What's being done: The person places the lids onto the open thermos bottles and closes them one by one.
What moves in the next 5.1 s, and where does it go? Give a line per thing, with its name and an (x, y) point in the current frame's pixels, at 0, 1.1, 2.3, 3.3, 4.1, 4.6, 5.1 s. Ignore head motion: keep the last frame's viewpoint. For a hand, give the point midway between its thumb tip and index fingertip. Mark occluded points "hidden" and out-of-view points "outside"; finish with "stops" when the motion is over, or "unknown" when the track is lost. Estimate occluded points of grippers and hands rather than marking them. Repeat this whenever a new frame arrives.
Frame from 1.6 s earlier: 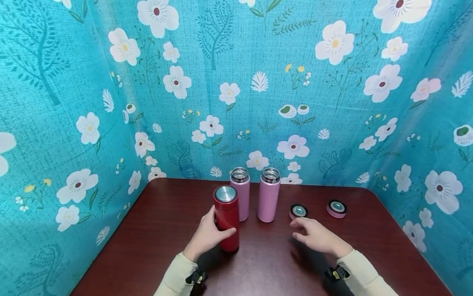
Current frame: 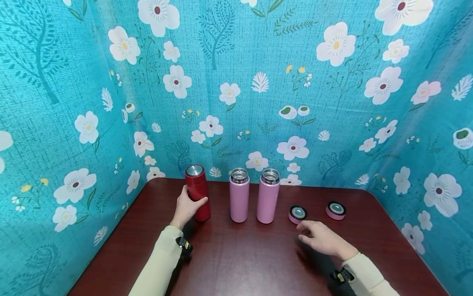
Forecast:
pink thermos bottle: (239, 197) (239, 197) (239, 197) (239, 196) (238, 209) (245, 220) (251, 227)
left hand: (204, 191) (197, 193) (240, 190) (245, 192) (245, 206) (253, 217) (259, 223)
right hand: (301, 234) (306, 232) (299, 210) (297, 211) (296, 218) (296, 222) (291, 214)

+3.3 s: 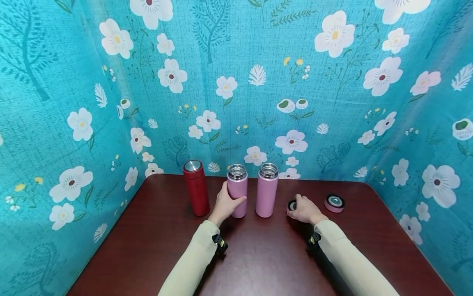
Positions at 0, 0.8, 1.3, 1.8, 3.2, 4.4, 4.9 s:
pink thermos bottle: (237, 192) (237, 204) (244, 215) (250, 223) (263, 228) stops
pink thermos lid: (293, 207) (292, 213) (294, 217) (291, 211) (289, 200) (288, 196) (278, 198)
left hand: (243, 188) (244, 201) (251, 212) (258, 218) (271, 225) (267, 228) (267, 228)
right hand: (296, 206) (295, 212) (295, 216) (289, 208) (289, 198) (292, 201) (282, 204)

